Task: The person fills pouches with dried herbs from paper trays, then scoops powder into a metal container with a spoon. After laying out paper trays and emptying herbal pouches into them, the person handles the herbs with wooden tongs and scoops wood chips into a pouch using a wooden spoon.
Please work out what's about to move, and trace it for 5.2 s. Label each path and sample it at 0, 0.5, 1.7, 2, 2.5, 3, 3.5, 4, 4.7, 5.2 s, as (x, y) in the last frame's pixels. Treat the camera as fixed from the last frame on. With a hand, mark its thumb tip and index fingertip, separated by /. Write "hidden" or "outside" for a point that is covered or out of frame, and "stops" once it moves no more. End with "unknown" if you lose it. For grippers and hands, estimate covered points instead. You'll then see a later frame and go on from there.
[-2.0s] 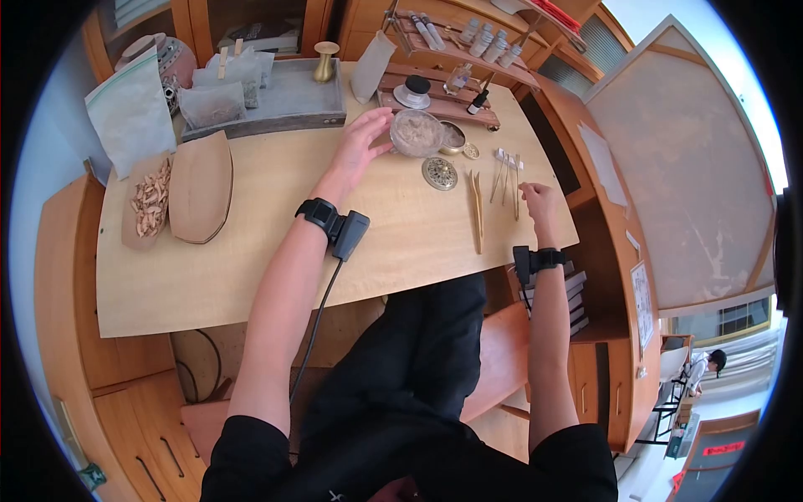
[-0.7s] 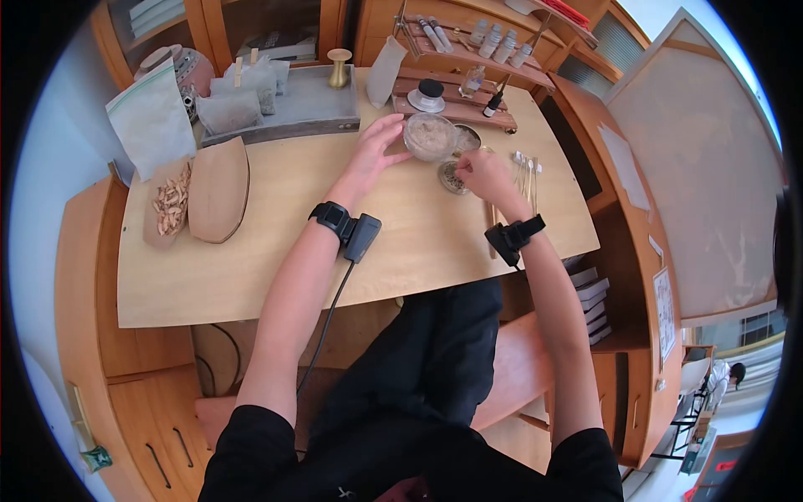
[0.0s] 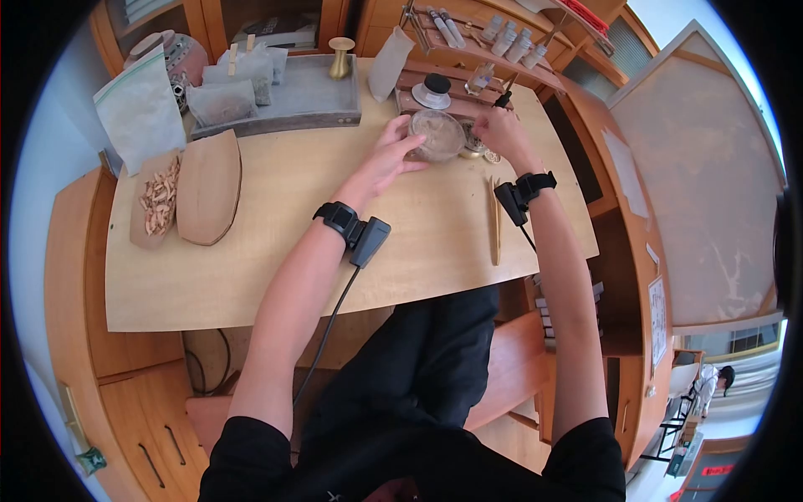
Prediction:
round clear jar of powder: (435, 136) (430, 133) (412, 142) (411, 143) (413, 142) (421, 140) (421, 138) (340, 62) (327, 74) (327, 77)
left hand: (422, 134)/(414, 118) (417, 136)/(398, 112) (398, 149)/(393, 125) (400, 149)/(396, 126) (410, 151)/(388, 115) (431, 171)/(429, 105) (434, 165)/(425, 100) (363, 86)/(337, 29) (341, 100)/(330, 50) (339, 105)/(331, 53)
right hand: (481, 131)/(477, 129) (477, 133)/(475, 131) (449, 143)/(448, 140) (449, 135)/(443, 139) (460, 132)/(449, 138) (470, 133)/(461, 133) (473, 133)/(463, 133) (469, 132)/(460, 132) (465, 131)/(457, 131) (460, 132)/(454, 130)

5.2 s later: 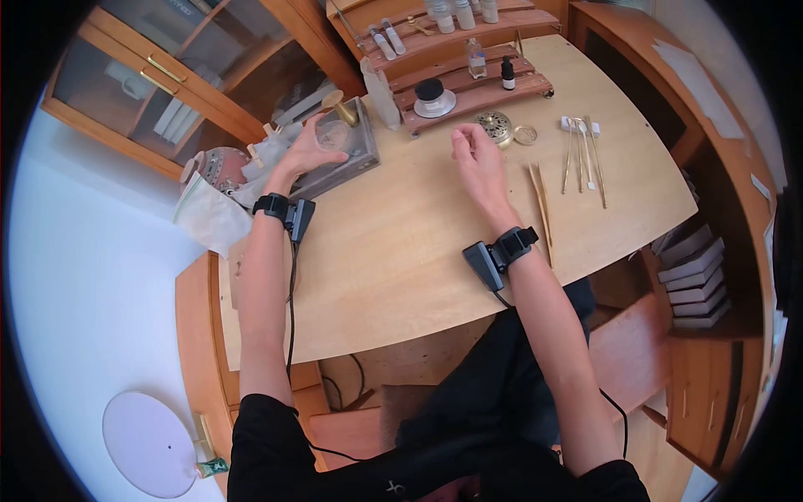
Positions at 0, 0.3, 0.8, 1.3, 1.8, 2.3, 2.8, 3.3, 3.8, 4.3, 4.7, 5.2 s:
brown paper tray: (273, 256) (273, 256) (273, 256) (273, 256) (273, 256) (273, 256) (270, 251) (246, 243) (322, 222) (362, 222) (367, 229) (368, 227)
left hand: (345, 158)/(323, 114) (347, 156)/(325, 112) (333, 170)/(328, 148) (340, 190)/(348, 171) (273, 225)/(280, 212) (290, 279)/(283, 286) (283, 280)/(277, 285) (257, 276)/(249, 276) (339, 258)/(331, 253) (394, 250)/(380, 256) (343, 261)/(327, 272) (351, 256)/(335, 267)
right hand: (455, 133)/(455, 132) (455, 135)/(455, 134) (454, 136)/(453, 134) (450, 140)/(447, 137) (455, 138)/(452, 137) (453, 139)/(451, 137) (455, 138)/(453, 135) (454, 138)/(452, 135) (455, 137)/(453, 136) (430, 161)/(432, 163) (415, 184)/(422, 190) (417, 182)/(425, 188)

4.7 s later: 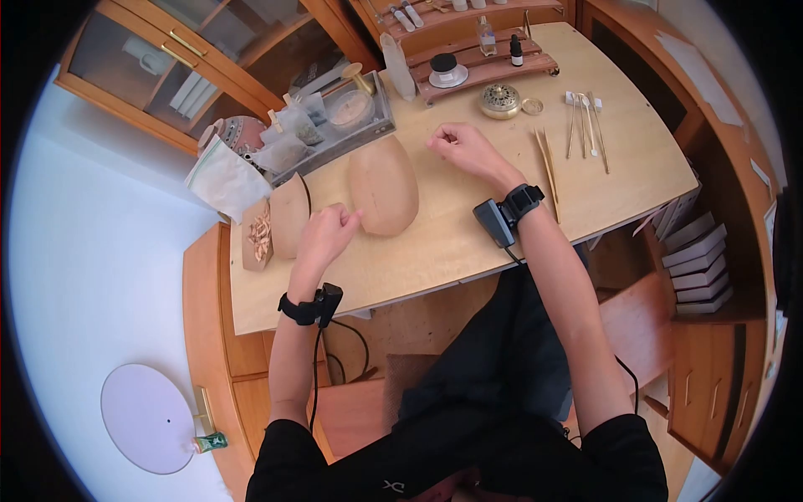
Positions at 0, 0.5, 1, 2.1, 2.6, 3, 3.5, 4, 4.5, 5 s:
brown paper tray: (383, 186) (384, 184) (389, 186) (410, 135) (440, 140) (477, 146) (482, 146) stops
brown paper tray: (290, 215) (290, 215) (290, 215) (290, 215) (290, 215) (290, 215) (290, 215) (290, 215) (287, 208) (287, 185)
left hand: (358, 213)/(342, 226) (366, 210)/(350, 222) (359, 205)/(349, 214) (404, 234)/(393, 226) (405, 236)/(399, 228) (406, 234)/(402, 228) (406, 224)/(402, 218) (309, 237)/(297, 238) (297, 234)/(292, 237) (302, 218)/(297, 219)

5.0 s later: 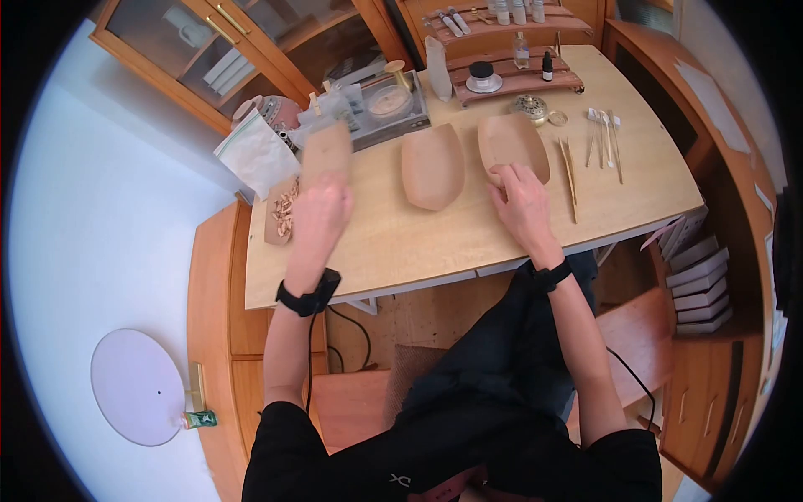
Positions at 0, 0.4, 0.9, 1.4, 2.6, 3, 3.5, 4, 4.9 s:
brown paper tray: (326, 161) (374, 175) stops
translucent white herb pouch: (316, 135) (316, 135) (316, 135) (316, 135) (316, 135) (316, 135) (316, 135) (322, 134) (412, 100)
left hand: (342, 190)/(336, 191) (396, 200)/(390, 197) (396, 200)/(389, 198) (417, 208)/(408, 198) (297, 230)/(288, 226) (303, 235)/(296, 224) (308, 236)/(303, 229) (314, 140)/(306, 126) (384, 100)/(379, 95)
right hand: (496, 186)/(497, 171) (496, 188)/(496, 173) (489, 191)/(489, 181) (484, 189)/(483, 176) (486, 188)/(489, 172) (486, 188)/(488, 173) (484, 188)/(487, 173) (484, 185)/(490, 164) (501, 175)/(507, 151)

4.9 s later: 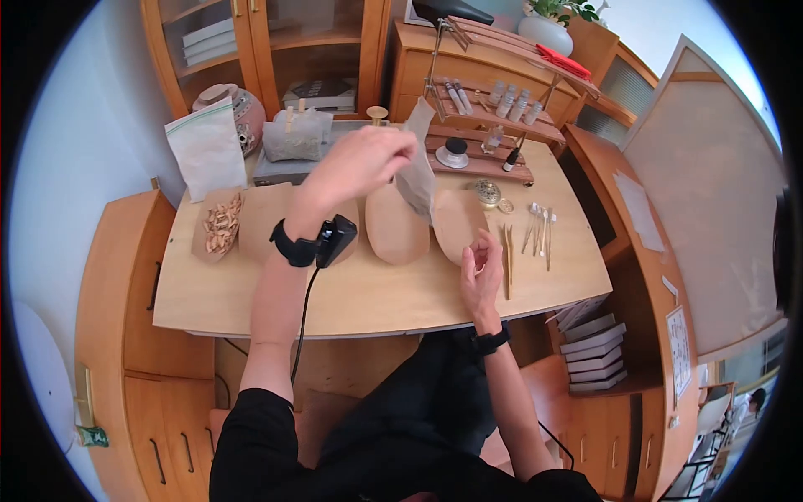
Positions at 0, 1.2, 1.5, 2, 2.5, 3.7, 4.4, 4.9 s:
translucent white herb pouch: (415, 163) (449, 222) (457, 206) (480, 212) (492, 217) (468, 212) (465, 205) (464, 204)
left hand: (403, 158)/(399, 149) (454, 230)/(445, 209) (463, 204)/(457, 198) (481, 208)/(483, 202) (470, 208)/(464, 193) (452, 184)/(446, 173) stops
right hand: (464, 251)/(476, 232) (478, 200)/(474, 199) (487, 207)/(492, 181) (462, 251)/(494, 198) (494, 246)/(508, 200) (502, 231)/(479, 189) (508, 213)/(468, 180) (510, 205)/(467, 176)

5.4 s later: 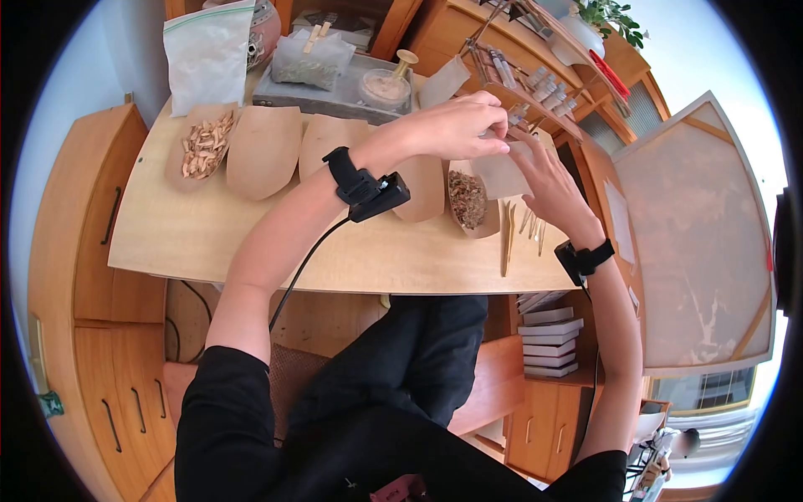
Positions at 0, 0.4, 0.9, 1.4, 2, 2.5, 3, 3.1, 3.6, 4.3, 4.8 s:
translucent white herb pouch: (503, 172) (507, 181) (513, 190) (515, 189) (518, 186) (521, 175) (518, 176) (515, 178) (511, 172) (518, 165) (569, 173)
left hand: (504, 151)/(494, 136) (489, 163)/(480, 152) (484, 177)/(492, 166) (493, 169)/(500, 162) (498, 158)/(493, 160) (494, 144)/(488, 149) (482, 158)/(473, 157) (479, 166)/(471, 162) (468, 157)/(462, 152) (473, 160)/(465, 155) (480, 144)/(471, 141)
right hand: (535, 189)/(507, 146) (520, 208)/(519, 160) (516, 212)/(530, 181) (517, 210)/(533, 183) (516, 208)/(556, 179) (536, 197)/(534, 197) (543, 193)/(543, 200) (544, 192)/(545, 197) (543, 188)/(546, 193) (541, 188)/(535, 195) (575, 200)/(570, 203)

